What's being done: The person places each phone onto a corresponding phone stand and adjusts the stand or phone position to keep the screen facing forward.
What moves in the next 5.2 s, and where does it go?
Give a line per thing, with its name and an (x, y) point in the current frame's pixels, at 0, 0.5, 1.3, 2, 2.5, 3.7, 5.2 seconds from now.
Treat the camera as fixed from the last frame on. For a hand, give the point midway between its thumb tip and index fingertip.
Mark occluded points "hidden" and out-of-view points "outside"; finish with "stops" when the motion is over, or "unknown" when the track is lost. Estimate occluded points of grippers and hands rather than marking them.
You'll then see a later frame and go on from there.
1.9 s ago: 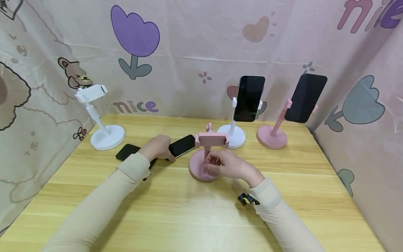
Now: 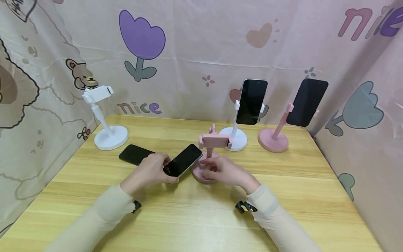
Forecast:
black phone with pale green edge: (183, 161) (186, 167) (197, 170) (207, 169) (216, 170) (236, 160) (270, 126)
left hand: (169, 175) (173, 182) (185, 185) (196, 183) (199, 172) (203, 144) (203, 142)
right hand: (197, 170) (192, 172) (195, 166) (204, 166) (215, 164) (236, 157) (277, 123)

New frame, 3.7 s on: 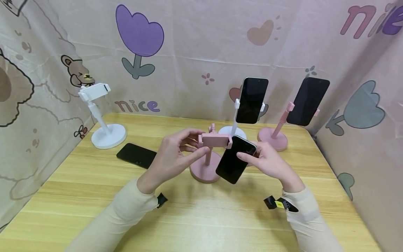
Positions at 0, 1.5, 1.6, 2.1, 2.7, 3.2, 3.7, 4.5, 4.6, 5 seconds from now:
black phone with pale green edge: (236, 160) (271, 125) (272, 124) (270, 116) (248, 117) (237, 122) (228, 122) (225, 125) (224, 125) (221, 128)
pink phone stand: (209, 155) (206, 154) (206, 154) (205, 154) stops
right hand: (236, 157) (278, 122) (279, 121) (276, 112) (252, 115) (239, 121) (231, 124) (225, 122) (224, 123) (222, 127)

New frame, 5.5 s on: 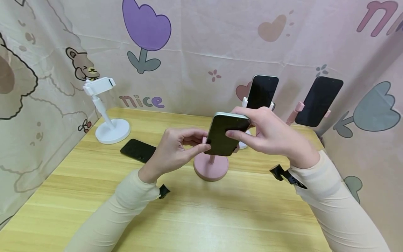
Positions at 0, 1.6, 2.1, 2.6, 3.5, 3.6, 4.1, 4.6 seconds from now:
black phone with pale green edge: (226, 134) (224, 136) (224, 129) (224, 128) (217, 111) (216, 108) (216, 97) (217, 95)
pink phone stand: (213, 159) (214, 161) (213, 160) (214, 160) (209, 142) (208, 139) (208, 128) (208, 126)
left hand: (206, 145) (206, 144) (205, 136) (205, 135) (193, 132) (192, 136) (187, 147) (184, 150)
right hand: (224, 133) (216, 143) (217, 142) (217, 143) (210, 127) (210, 125) (209, 119) (208, 116)

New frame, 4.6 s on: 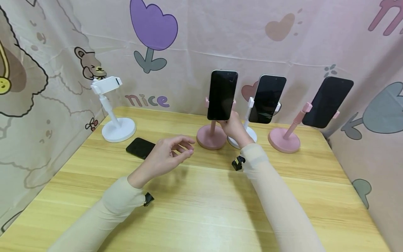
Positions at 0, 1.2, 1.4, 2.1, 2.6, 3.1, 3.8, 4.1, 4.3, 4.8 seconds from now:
white phone stand: (109, 110) (109, 110) (109, 110) (109, 110) (109, 110) (110, 109) (112, 109) (120, 109) (126, 109) (141, 109)
left hand: (189, 149) (162, 133) (154, 130) (116, 118) (95, 108) (95, 97) (100, 95) (109, 95) (115, 95) (130, 96)
right hand: (213, 116) (213, 121) (210, 126) (188, 134) (175, 137) (164, 137) stops

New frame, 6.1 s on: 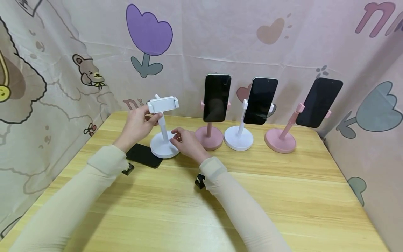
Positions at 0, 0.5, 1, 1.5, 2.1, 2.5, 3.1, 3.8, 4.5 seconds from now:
white phone stand: (162, 127) (171, 133) (176, 139) (185, 146) (193, 149) (199, 151) (209, 153) (211, 153) (213, 154)
left hand: (155, 112) (164, 118) (169, 123) (179, 132) (188, 136) (195, 138) (207, 137) (209, 138) (210, 139)
right hand: (165, 137) (164, 140) (167, 147) (177, 155) (184, 157) (189, 159) (200, 161) (202, 160) (204, 162)

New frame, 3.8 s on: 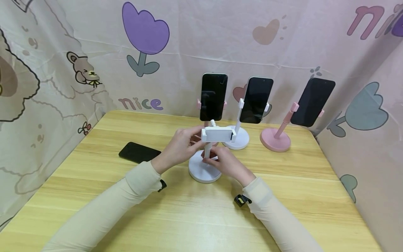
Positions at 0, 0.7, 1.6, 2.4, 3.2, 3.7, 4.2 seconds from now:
left hand: (205, 137) (207, 138) (173, 133) (133, 132) (114, 142) (115, 145) (118, 148)
right hand: (198, 159) (200, 161) (195, 173) (171, 166) (153, 157) (149, 155) (146, 156)

